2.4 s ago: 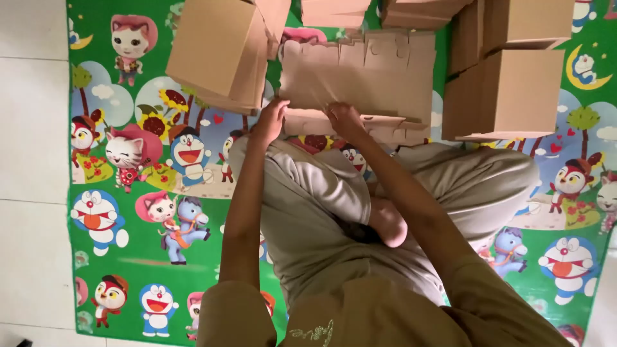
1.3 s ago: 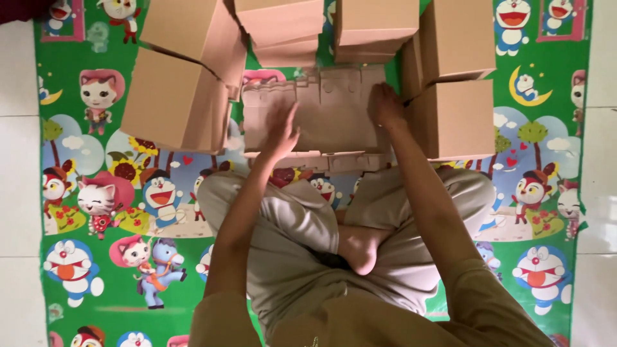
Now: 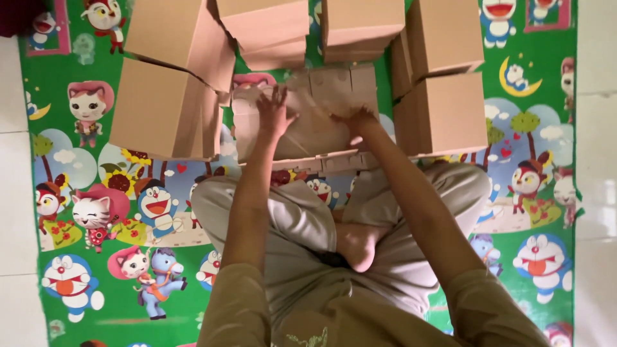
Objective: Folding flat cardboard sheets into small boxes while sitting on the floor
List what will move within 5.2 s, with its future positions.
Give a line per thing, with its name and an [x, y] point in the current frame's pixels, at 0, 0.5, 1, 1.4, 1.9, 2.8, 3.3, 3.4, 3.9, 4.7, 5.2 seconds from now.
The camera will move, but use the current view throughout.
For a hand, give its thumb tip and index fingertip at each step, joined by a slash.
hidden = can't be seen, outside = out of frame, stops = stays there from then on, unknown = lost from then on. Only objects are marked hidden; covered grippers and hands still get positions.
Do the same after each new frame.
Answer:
brown cardboard sheet folded into a box: [307, 120] [305, 126] [310, 129] [306, 133] [306, 127] [348, 170] [342, 193] [343, 191] [340, 179] [294, 128] [309, 134]
left hand: [297, 115]/[286, 89] [298, 134]/[299, 113] [321, 133]/[314, 106] [294, 125]/[279, 103] [304, 104]/[283, 87] [367, 199]/[361, 192] [378, 209]/[366, 205] [378, 209]/[363, 204] [396, 228]/[384, 207] [318, 187]/[318, 175] [344, 179]/[339, 181]
right hand: [349, 149]/[332, 118] [334, 135]/[346, 98] [332, 128]/[322, 110] [332, 154]/[308, 116] [348, 133]/[363, 114] [391, 200]/[397, 199] [380, 206]/[383, 203] [379, 207]/[386, 199] [374, 213]/[387, 208] [359, 144]/[365, 138] [355, 171]/[354, 171]

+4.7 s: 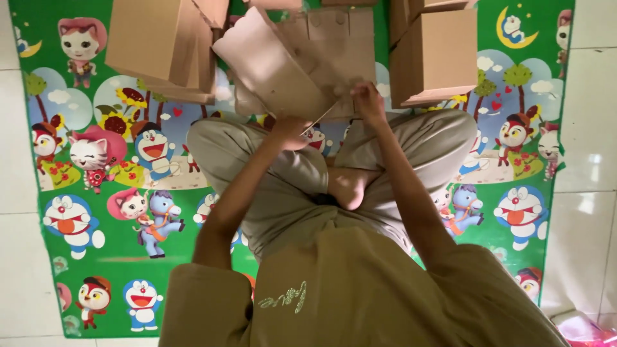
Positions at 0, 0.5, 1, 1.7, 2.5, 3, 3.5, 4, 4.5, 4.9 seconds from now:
brown cardboard sheet folded into a box: [284, 77] [299, 84] [308, 96] [310, 87] [310, 82] [311, 78] [308, 90] [307, 87] [307, 88] [298, 83]
left hand: [308, 139]/[308, 128] [333, 131]/[329, 135] [339, 137]/[332, 134] [339, 133]/[334, 133] [342, 136]/[335, 129] [336, 131]/[336, 127] [330, 97]/[328, 90] [324, 115]/[326, 107] [331, 121]/[326, 112] [335, 115]/[327, 104]
right hand: [350, 95]/[356, 90] [345, 123]/[344, 124] [345, 137]/[345, 136] [341, 134]/[342, 133] [344, 137]/[345, 133] [338, 132]/[341, 128] [336, 116]/[340, 116] [334, 107]/[337, 111] [331, 118]/[339, 117] [334, 115]/[337, 110]

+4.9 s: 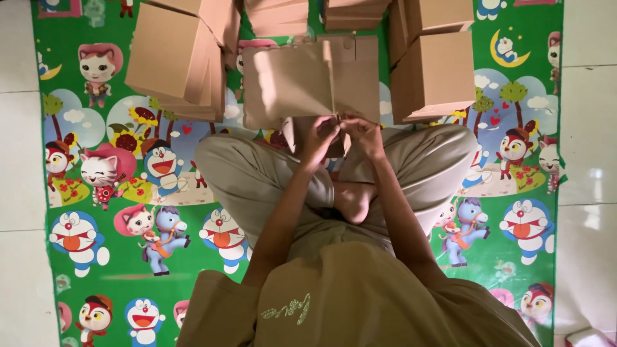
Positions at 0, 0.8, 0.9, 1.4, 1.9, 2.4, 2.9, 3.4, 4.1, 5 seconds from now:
brown cardboard sheet folded into a box: [307, 96] [316, 82] [315, 84] [315, 105] [312, 95] [319, 99] [319, 100] [323, 99] [320, 86] [344, 113]
left hand: [341, 126]/[334, 116] [304, 122]/[312, 109] [307, 120]/[313, 109] [322, 132]/[320, 133] [318, 121]/[316, 119] [331, 126]/[335, 123] [328, 127]/[332, 122] [328, 131]/[334, 125] [321, 111]/[312, 94] [308, 90]/[305, 93]
right hand: [340, 124]/[342, 120] [329, 86]/[336, 89] [323, 109]/[327, 120] [329, 129]/[337, 135] [351, 129]/[357, 128] [336, 129]/[338, 133] [333, 130]/[335, 132] [337, 132]/[346, 139] [328, 128]/[333, 122] [334, 106]/[332, 106]

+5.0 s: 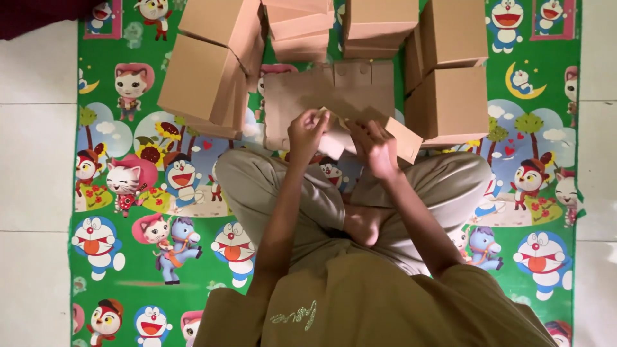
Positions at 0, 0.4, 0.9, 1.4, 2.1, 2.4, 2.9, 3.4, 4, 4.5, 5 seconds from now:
brown cardboard sheet folded into a box: [362, 135] [339, 146] [345, 151] [336, 148] [337, 149] [338, 151] [350, 106] [342, 123] [338, 125] [325, 130] [326, 127]
left hand: [328, 112]/[325, 115] [351, 146]/[349, 138] [351, 154]/[354, 147] [353, 161]/[349, 158] [343, 159]/[341, 154] [350, 162]/[348, 154] [390, 137]/[383, 131] [324, 167]/[322, 169] [353, 172]/[355, 168] [349, 168]/[350, 163] [353, 168]/[351, 160]
right hand: [352, 128]/[350, 128] [355, 144]/[359, 142] [363, 151]/[366, 150] [363, 158]/[366, 156] [353, 160]/[355, 157] [355, 167]/[358, 159] [374, 162]/[378, 160] [374, 160]/[375, 157] [363, 168]/[362, 164] [355, 169]/[357, 166] [355, 169]/[353, 167]

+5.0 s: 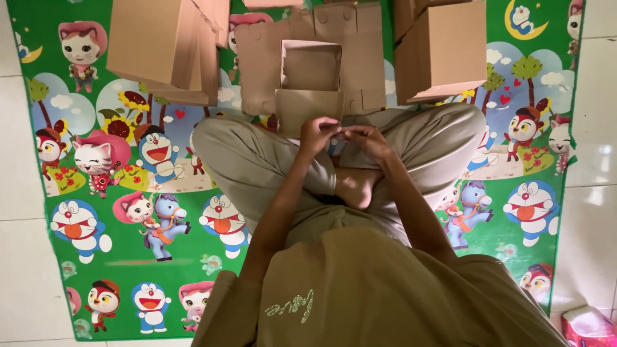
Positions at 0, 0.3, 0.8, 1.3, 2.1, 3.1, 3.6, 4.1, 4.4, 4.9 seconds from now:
brown cardboard sheet folded into a box: [310, 87] [318, 89] [327, 80] [333, 102] [320, 93] [329, 91] [346, 40] outside outside outside
flat die-cut cardboard sheet: [357, 62] [357, 62] [357, 62] [357, 62] [357, 62] [357, 62] [357, 62] [357, 62] [316, 72] [315, 69]
left hand: [342, 130]/[339, 122] [343, 143]/[345, 127] [320, 115]/[320, 117] [296, 96]/[308, 93] [288, 95]/[289, 74] [297, 103]/[295, 97] [297, 98]/[306, 95] [304, 104]/[309, 97] [302, 114]/[304, 105] [308, 114]/[312, 105]
right hand: [344, 132]/[342, 129] [340, 129]/[344, 129] [375, 87]/[377, 87] [343, 49]/[339, 41] [354, 89]/[354, 73] [352, 108]/[360, 101] unknown

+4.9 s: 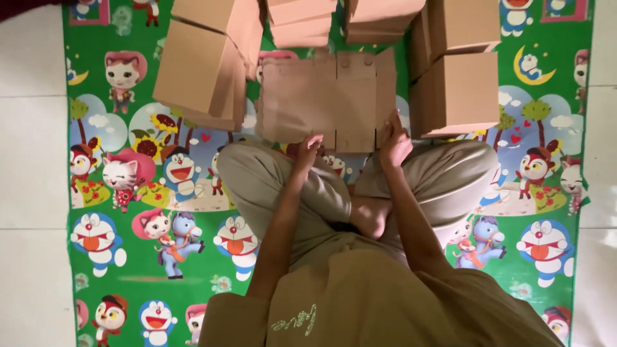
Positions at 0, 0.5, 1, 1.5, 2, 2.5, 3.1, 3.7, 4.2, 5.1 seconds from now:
flat die-cut cardboard sheet: [328, 103] [317, 89] [312, 98] [297, 95] [300, 93] [298, 81] [295, 77] [304, 77] [322, 80] [330, 89]
left hand: [319, 143]/[323, 135] [326, 137]/[329, 132] [317, 150]/[319, 144] [321, 146]/[320, 135] [316, 145]/[311, 127] [321, 144]/[312, 125] [284, 116]/[266, 104] [297, 127]/[280, 106] [291, 114]/[288, 96] [282, 111]/[273, 108]
right hand: [385, 125]/[394, 111] [356, 126]/[359, 102] [356, 133]/[380, 111] [335, 127]/[339, 97] [311, 132]/[317, 106] [315, 136]/[309, 112] [302, 117]/[312, 94] [335, 108]/[342, 103] [361, 131]/[365, 97] [353, 134]/[357, 95]

